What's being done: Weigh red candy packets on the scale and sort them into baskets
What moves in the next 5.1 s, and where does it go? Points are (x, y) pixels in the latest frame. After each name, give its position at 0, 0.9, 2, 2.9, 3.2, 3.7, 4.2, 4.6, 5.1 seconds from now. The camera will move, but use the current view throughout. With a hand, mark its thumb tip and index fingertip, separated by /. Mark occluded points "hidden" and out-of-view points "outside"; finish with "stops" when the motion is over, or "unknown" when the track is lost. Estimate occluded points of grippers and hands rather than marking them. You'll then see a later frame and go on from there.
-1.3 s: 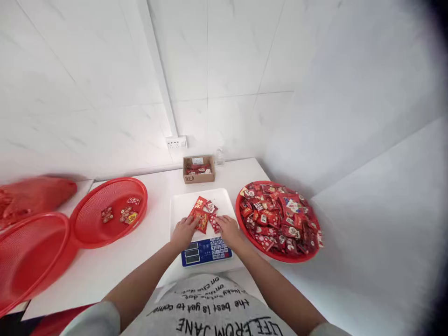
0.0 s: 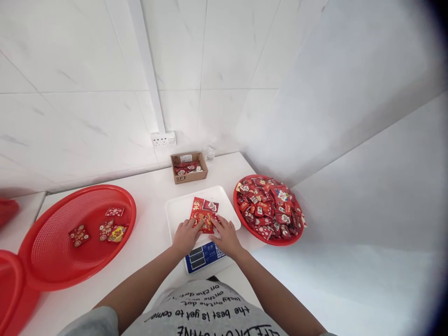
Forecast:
long red packet with gold characters: (197, 206) (195, 214) (197, 210) (198, 209) (196, 209) (193, 210) (191, 213) (200, 239) (198, 229)
left hand: (201, 231)/(203, 221) (189, 226)/(192, 212) (205, 231)/(200, 216) (207, 235)/(205, 216) (207, 232)/(205, 216) (213, 229)/(207, 210) (217, 227)/(211, 206) (208, 225)/(203, 209) (199, 234)/(195, 214)
right hand: (211, 236)/(211, 219) (217, 230)/(211, 221) (221, 227)/(216, 218) (218, 218)/(212, 211) (214, 215)/(212, 207) (223, 229)/(219, 216) (220, 229)/(216, 216) stops

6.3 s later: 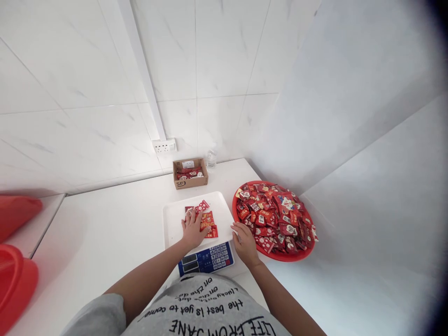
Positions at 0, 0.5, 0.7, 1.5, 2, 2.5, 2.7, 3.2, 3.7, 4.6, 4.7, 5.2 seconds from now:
long red packet with gold characters: (208, 232) (204, 234) (212, 229) (207, 229) (208, 230) (214, 224) stops
small dark red packet with white figure: (190, 210) (188, 211) (187, 214) (189, 221) (187, 223) (186, 225) hidden hidden hidden hidden hidden (191, 233)
small red packet with white dots: (202, 206) (200, 204) (197, 204) (192, 208) (192, 206) (191, 210) (193, 209) (190, 212) (189, 213) (188, 216) stops
empty red plastic mesh basket: hidden (60, 255) (60, 255) (106, 245) (107, 253) stops
left hand: (209, 227)/(201, 211) (203, 237)/(209, 218) (209, 233)/(209, 215) (146, 242)/(137, 233) (200, 235)/(205, 213) (212, 233)/(208, 215) (210, 232)/(208, 212) (210, 234)/(207, 215) (213, 230)/(203, 212) (209, 236)/(208, 217) (209, 234)/(208, 216) (191, 237)/(190, 218)

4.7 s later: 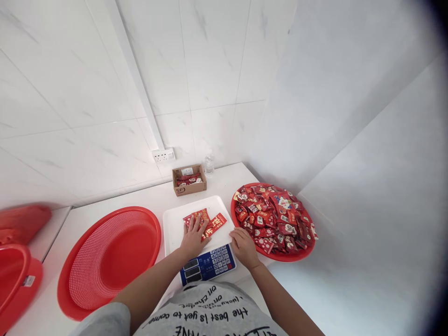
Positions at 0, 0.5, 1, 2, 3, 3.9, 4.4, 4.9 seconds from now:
square orange-red candy packet: (202, 217) (202, 219) (202, 219) (200, 219) (198, 218) (201, 219) (182, 223) (129, 237)
small dark red packet with white figure: hidden (192, 238) (193, 237) hidden (149, 247) stops
left hand: (209, 238)/(207, 221) (192, 242)/(191, 223) (190, 240)/(188, 223) (206, 236)/(202, 221) (143, 233)/(143, 225) (204, 222)/(201, 212) (184, 218)/(179, 215) (179, 232)/(175, 222)

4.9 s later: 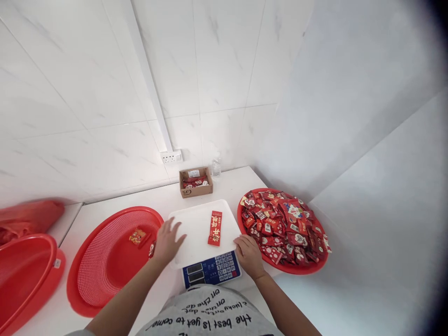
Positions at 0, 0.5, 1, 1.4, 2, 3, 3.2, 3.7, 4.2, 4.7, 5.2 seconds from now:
long red packet with gold characters: (215, 228) (213, 228) (208, 238) (206, 253) (181, 236) (152, 251) (151, 254) (147, 263) stops
small dark red candy packet: hidden hidden hidden hidden hidden hidden hidden (221, 239) (202, 241) (195, 239) (192, 242)
left hand: (184, 234)/(180, 224) (210, 244)/(218, 240) (202, 234)/(203, 236) (207, 248)/(206, 252) (174, 236)/(173, 238) (158, 248)/(160, 244) (160, 244)/(161, 242) (196, 243)/(197, 242) (202, 237)/(203, 241) (194, 236)/(191, 230) (211, 240)/(210, 250)
right hand: (239, 245)/(233, 242) (239, 244)/(232, 243) (227, 239)/(226, 229) (216, 250)/(218, 244) (235, 242)/(233, 242) (259, 235)/(259, 236) (263, 234)/(262, 237) (231, 239)/(230, 242) (243, 240)/(242, 235) (267, 235)/(264, 235) (229, 243)/(228, 245)

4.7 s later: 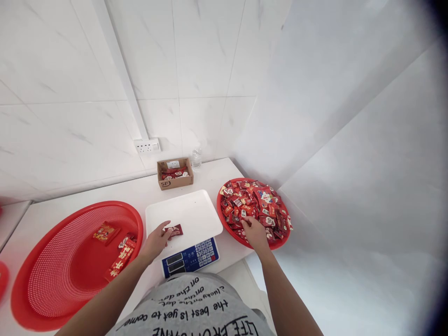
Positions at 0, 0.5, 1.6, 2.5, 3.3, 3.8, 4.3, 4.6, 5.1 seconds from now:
small red packet with dark picture: hidden (200, 233) (195, 239) (184, 216) stops
bright red candy packet: hidden hidden hidden hidden (243, 218) (191, 241) (194, 233) (232, 218) hidden
left hand: (173, 227)/(170, 222) (191, 230)/(190, 239) (197, 241)/(193, 248) (187, 236)/(186, 239) (185, 245)/(183, 246) (194, 241)/(190, 233) (186, 240)/(183, 230) (180, 238)/(179, 225) (178, 240)/(176, 227)
right hand: (243, 220)/(240, 220) (208, 231)/(207, 233) (198, 234)/(199, 241) (236, 229)/(235, 222) (244, 217)/(243, 221) (194, 243)/(198, 249) (196, 234)/(199, 241) (233, 215)/(232, 217) (258, 200)/(270, 191)

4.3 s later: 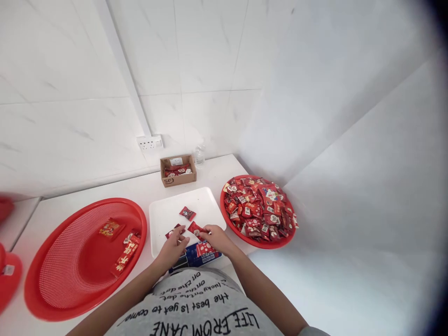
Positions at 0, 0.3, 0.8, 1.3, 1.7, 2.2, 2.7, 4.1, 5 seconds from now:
bright red candy packet: (197, 231) (236, 216) hidden hidden hidden hidden hidden hidden hidden
large red packet with cartoon print: (270, 194) (270, 194) (268, 193) (267, 196) (269, 183) (193, 212) (194, 210) (198, 208) (188, 208)
left hand: (189, 237)/(186, 227) (184, 235)/(183, 222) (182, 237)/(180, 224) (180, 241)/(178, 229) (175, 242)/(176, 230) (176, 241)/(176, 228) (190, 234)/(193, 218) (196, 227)/(191, 207) unknown
right hand: (199, 232)/(202, 238) (237, 213)/(236, 214) (263, 198)/(276, 189) (270, 198)/(275, 190) (271, 190)/(276, 184) (205, 223)/(201, 216) (256, 213)/(256, 206) (229, 221)/(226, 213) (233, 219)/(229, 214)

